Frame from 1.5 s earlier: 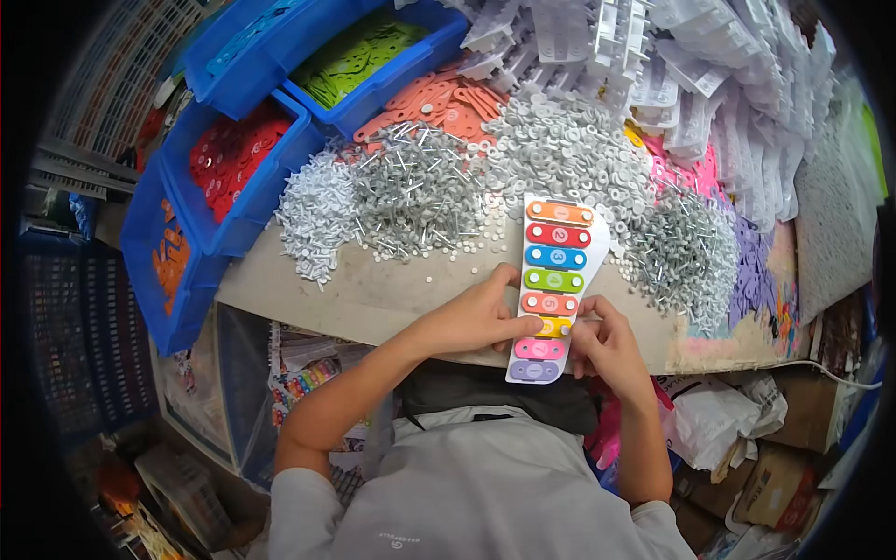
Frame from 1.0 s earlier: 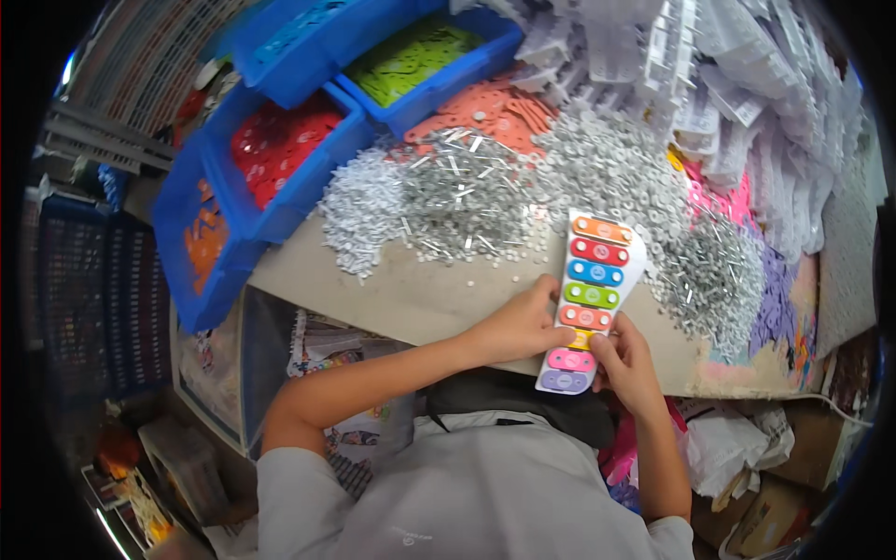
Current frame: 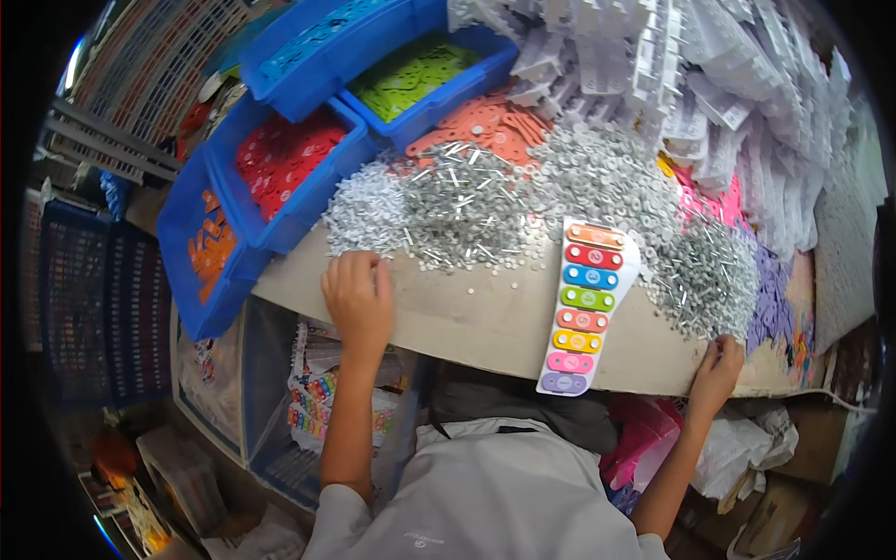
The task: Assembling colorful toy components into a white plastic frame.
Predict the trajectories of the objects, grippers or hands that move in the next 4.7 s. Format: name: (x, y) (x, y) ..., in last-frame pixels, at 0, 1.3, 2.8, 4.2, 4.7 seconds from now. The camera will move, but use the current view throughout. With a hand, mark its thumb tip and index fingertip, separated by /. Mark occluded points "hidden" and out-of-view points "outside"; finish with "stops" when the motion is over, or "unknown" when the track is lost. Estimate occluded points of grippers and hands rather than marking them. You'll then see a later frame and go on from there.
left hand: (384, 263)/(379, 265) (557, 362)/(540, 317) (406, 293)/(403, 293) (544, 388)/(549, 384) (555, 382)/(555, 384)
right hand: (716, 342)/(720, 342) (616, 367)/(616, 367) (708, 349)/(711, 344) (594, 389)/(595, 388) (589, 381)/(603, 378)

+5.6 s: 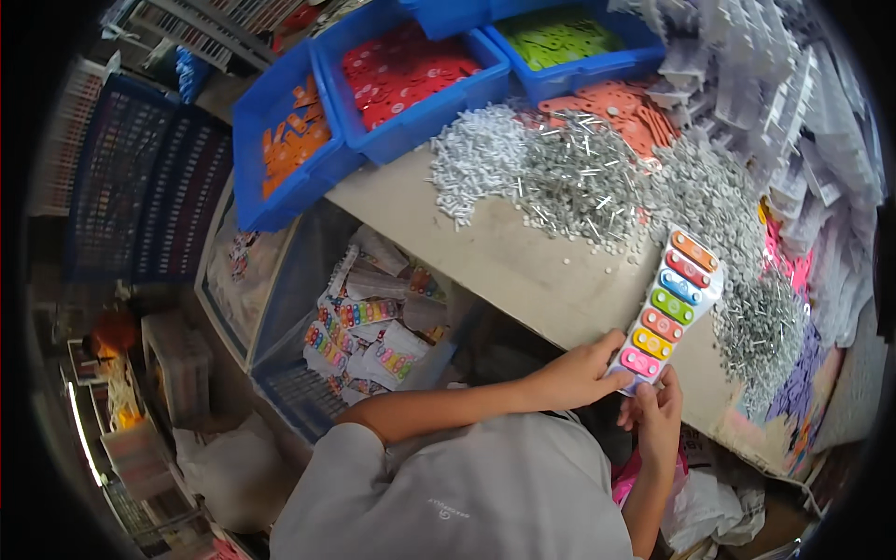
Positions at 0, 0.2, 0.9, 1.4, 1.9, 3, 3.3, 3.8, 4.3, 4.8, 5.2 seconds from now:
toy xylophone with colorful bars: (668, 314) (670, 311) (403, 315) (418, 295) hidden hidden hidden hidden hidden hidden hidden
white plastic xylophone frame: hidden hidden hidden hidden hidden (798, 108) (797, 104) (836, 214) (646, 351) (647, 317) (654, 313)
left hand: (630, 376)/(622, 355) (628, 372)/(621, 353) (410, 329)/(403, 322) (423, 316)/(411, 314) (434, 342)/(437, 339) (585, 312)/(594, 308) (577, 304)/(580, 300) (587, 311)/(591, 300) (619, 373)/(640, 354) (597, 358)/(603, 356) (604, 275)/(619, 266)
right hand: (641, 380)/(641, 370) (639, 377)/(642, 359) (508, 403)/(497, 381) (566, 368)/(567, 355) (575, 367)/(580, 355) (746, 238)/(759, 228) (777, 114)/(796, 118) (788, 258)/(817, 252) (626, 355)/(641, 349) (722, 326)/(728, 322) (724, 322)/(728, 315)

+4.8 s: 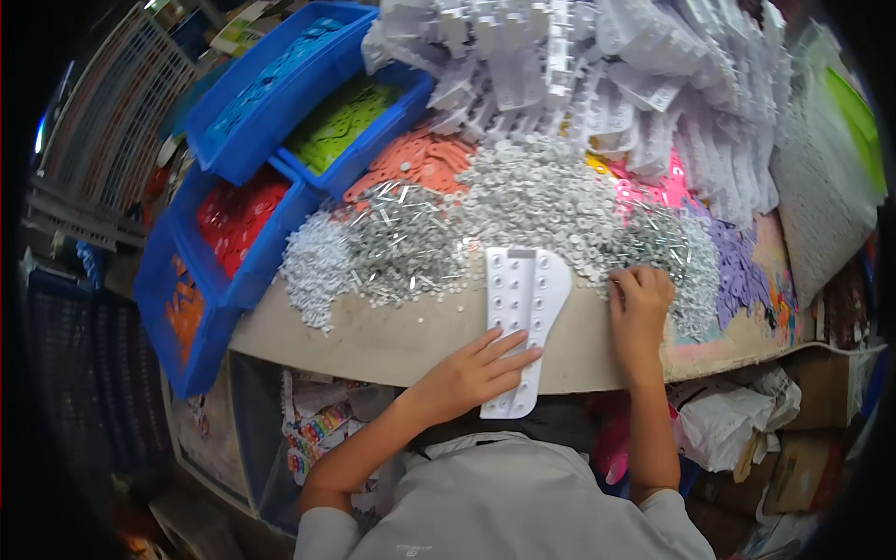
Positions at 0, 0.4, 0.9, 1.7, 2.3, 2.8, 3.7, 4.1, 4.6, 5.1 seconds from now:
left hand: (501, 382)/(505, 378) (463, 314)/(471, 299) (444, 278)/(442, 272) (506, 272)/(500, 265) (520, 282)/(516, 276) (445, 273)/(428, 276) (516, 290)/(509, 283) (498, 301)/(498, 291) (438, 279)/(442, 272) (441, 283)/(453, 268)
right hand: (614, 286)/(617, 280) (614, 283)/(614, 275) (534, 259)/(531, 251) (524, 256)/(523, 252) (535, 266)/(521, 255) (556, 257)/(554, 248) (545, 309)/(543, 300) (524, 317)/(529, 298) (533, 324)/(535, 316) (609, 278)/(609, 269)

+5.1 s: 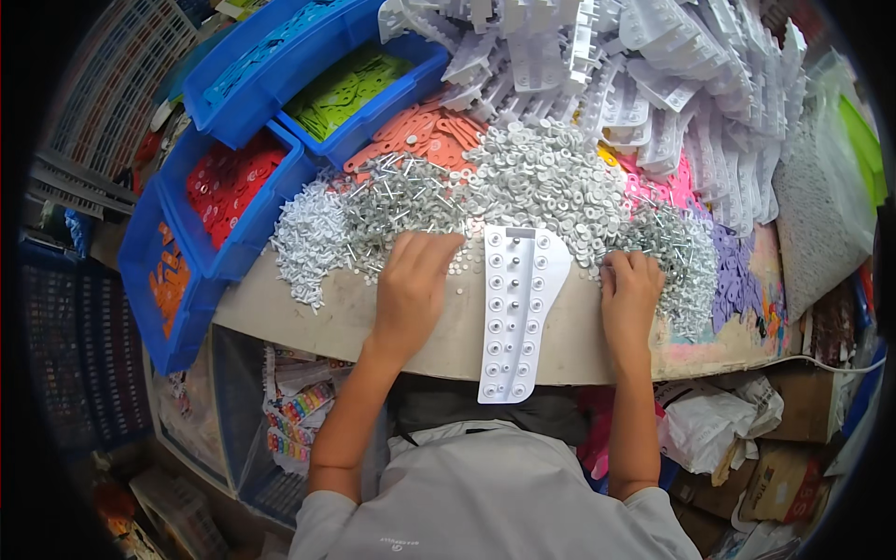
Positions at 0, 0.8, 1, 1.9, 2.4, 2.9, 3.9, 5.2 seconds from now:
left hand: (442, 262)/(456, 247) (496, 324)/(490, 313) (501, 331)/(494, 321) (504, 346)/(505, 337) (422, 268)/(428, 259) (451, 304)/(451, 293) (499, 384)/(499, 377) (489, 231)/(487, 226)
right hand: (610, 271)/(611, 262) (525, 330)/(526, 317) (526, 328)/(526, 318) (543, 331)/(535, 318) (628, 303)/(631, 298) (615, 304)/(613, 294) (528, 378)/(522, 368) (595, 268)/(596, 263)

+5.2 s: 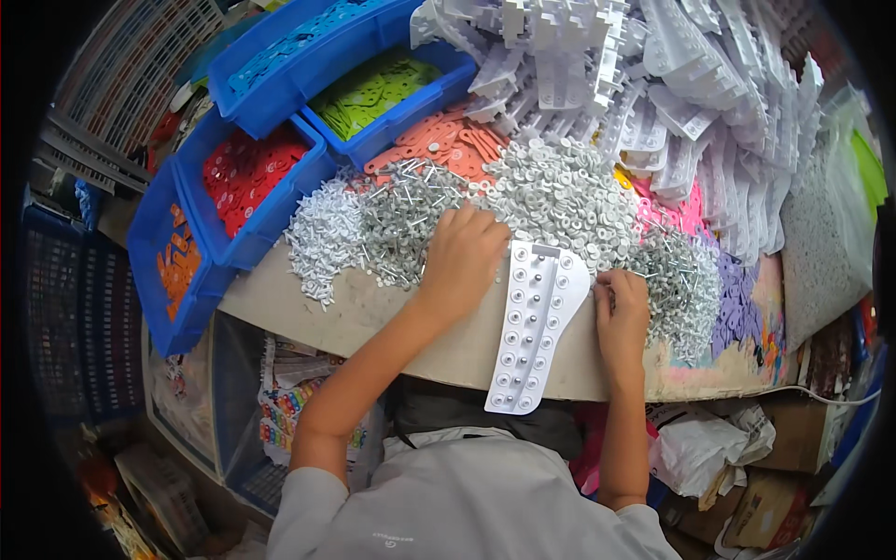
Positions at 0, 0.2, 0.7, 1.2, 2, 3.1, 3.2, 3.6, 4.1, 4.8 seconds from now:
left hand: (503, 243)/(501, 238) (502, 250)/(499, 244) (519, 249)/(519, 242) (523, 253)/(518, 247) (504, 247)/(503, 241) (513, 275)/(513, 270) (519, 278)/(518, 274) (518, 279)/(516, 275) (498, 241)/(498, 233) (490, 261)/(488, 255)
right hand: (602, 287)/(604, 282) (599, 291)/(602, 288) (574, 267)/(574, 261) (569, 262)/(572, 258) (610, 300)/(614, 292) (566, 284)/(568, 280) (565, 285)/(567, 281) (563, 284)/(569, 280) (562, 285)/(567, 281) (612, 298)/(615, 294)

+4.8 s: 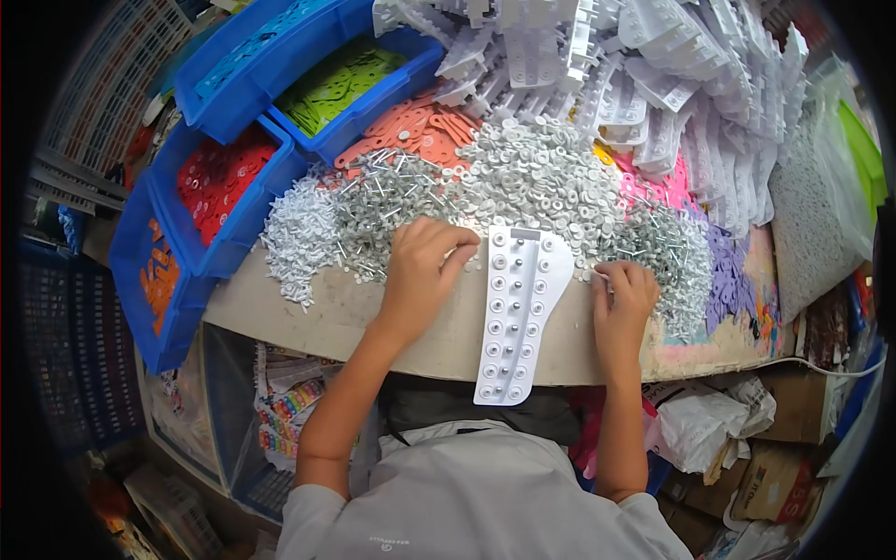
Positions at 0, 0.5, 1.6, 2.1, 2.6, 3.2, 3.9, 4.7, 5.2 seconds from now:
left hand: (470, 249)/(468, 242) (501, 288)/(500, 283) (501, 263)/(501, 256) (499, 259)/(496, 253) (465, 215)/(460, 211) (478, 263)/(483, 245) (500, 308)/(499, 297) (469, 226)/(467, 219) (498, 334)/(499, 326)
right hand: (600, 279)/(603, 275) (562, 292)/(565, 285) (546, 291)/(551, 288) (547, 292)/(550, 288) (601, 292)/(603, 284) (586, 267)/(592, 264) (544, 313)/(548, 305) (589, 271)/(593, 266) (552, 329)/(553, 320)

